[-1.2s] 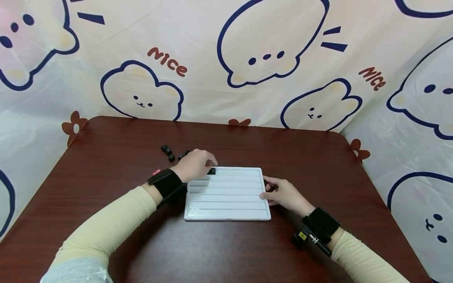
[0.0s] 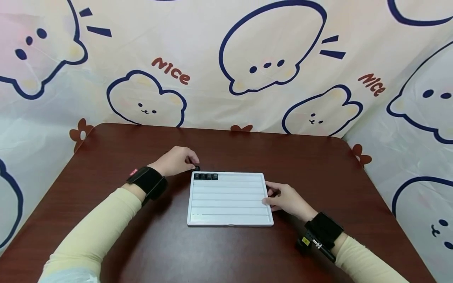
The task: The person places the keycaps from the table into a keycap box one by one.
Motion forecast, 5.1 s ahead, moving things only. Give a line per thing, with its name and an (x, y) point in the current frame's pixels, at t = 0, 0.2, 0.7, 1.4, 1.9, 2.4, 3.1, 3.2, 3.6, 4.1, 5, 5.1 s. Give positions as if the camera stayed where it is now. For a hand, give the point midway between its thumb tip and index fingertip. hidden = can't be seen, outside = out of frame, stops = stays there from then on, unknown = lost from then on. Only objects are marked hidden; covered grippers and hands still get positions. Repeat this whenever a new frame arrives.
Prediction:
black keycap: (197, 168) (197, 168) (198, 169) (197, 168) (198, 167) (199, 165) (205, 166) (207, 166) (213, 167) (221, 172) stops
left hand: (204, 166) (207, 168) (206, 169) (205, 169) (206, 168) (207, 165) (214, 166) (217, 167) (222, 168) (230, 173) stops

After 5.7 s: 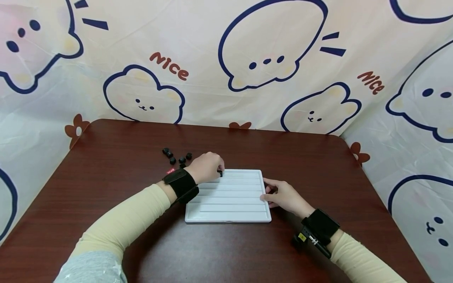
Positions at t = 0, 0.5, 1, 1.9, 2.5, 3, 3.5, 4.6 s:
left hand: (228, 173) (227, 173) (227, 173) (223, 166) (189, 157) (190, 159) stops

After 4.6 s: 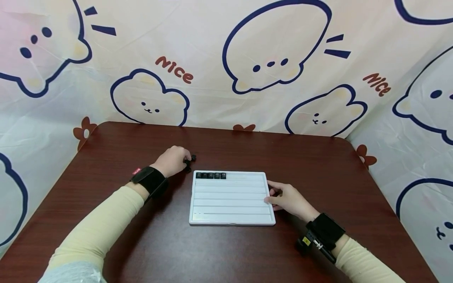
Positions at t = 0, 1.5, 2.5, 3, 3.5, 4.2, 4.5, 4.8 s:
black keycap: (188, 162) (195, 161) (222, 166) (230, 170) (231, 173) stops
left hand: (195, 162) (204, 162) (231, 167) (239, 172) stops

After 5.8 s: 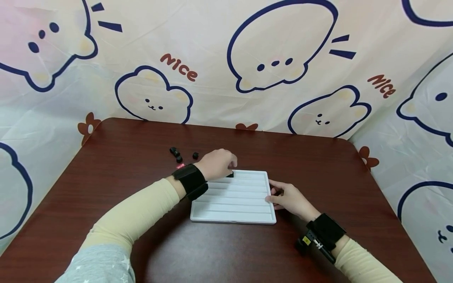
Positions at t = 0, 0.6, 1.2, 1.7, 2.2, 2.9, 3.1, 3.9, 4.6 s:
black keycap: (179, 160) (179, 160) (179, 160) (180, 159) (180, 158) (179, 159) (179, 159) (179, 158) (197, 158)
left hand: (241, 170) (203, 154) (188, 158) (188, 159) (188, 159) (188, 161) (188, 161) (189, 159) (208, 160)

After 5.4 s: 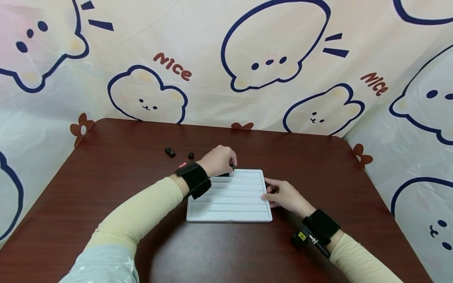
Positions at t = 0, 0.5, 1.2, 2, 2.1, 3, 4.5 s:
left hand: (241, 170) (243, 171) (241, 172) (241, 171) (241, 171) (230, 157) (180, 154)

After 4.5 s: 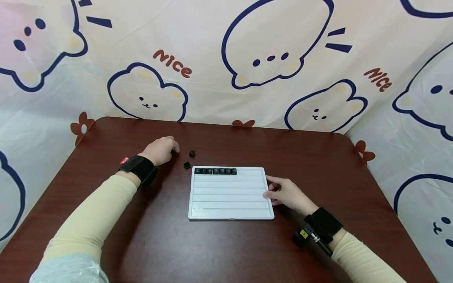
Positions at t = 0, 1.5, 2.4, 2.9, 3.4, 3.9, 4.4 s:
black keycap: (173, 152) (176, 153) (198, 148) (230, 161) (240, 167) (243, 171) (243, 171)
left hand: (181, 152) (185, 155) (209, 150) (239, 165) (248, 171) stops

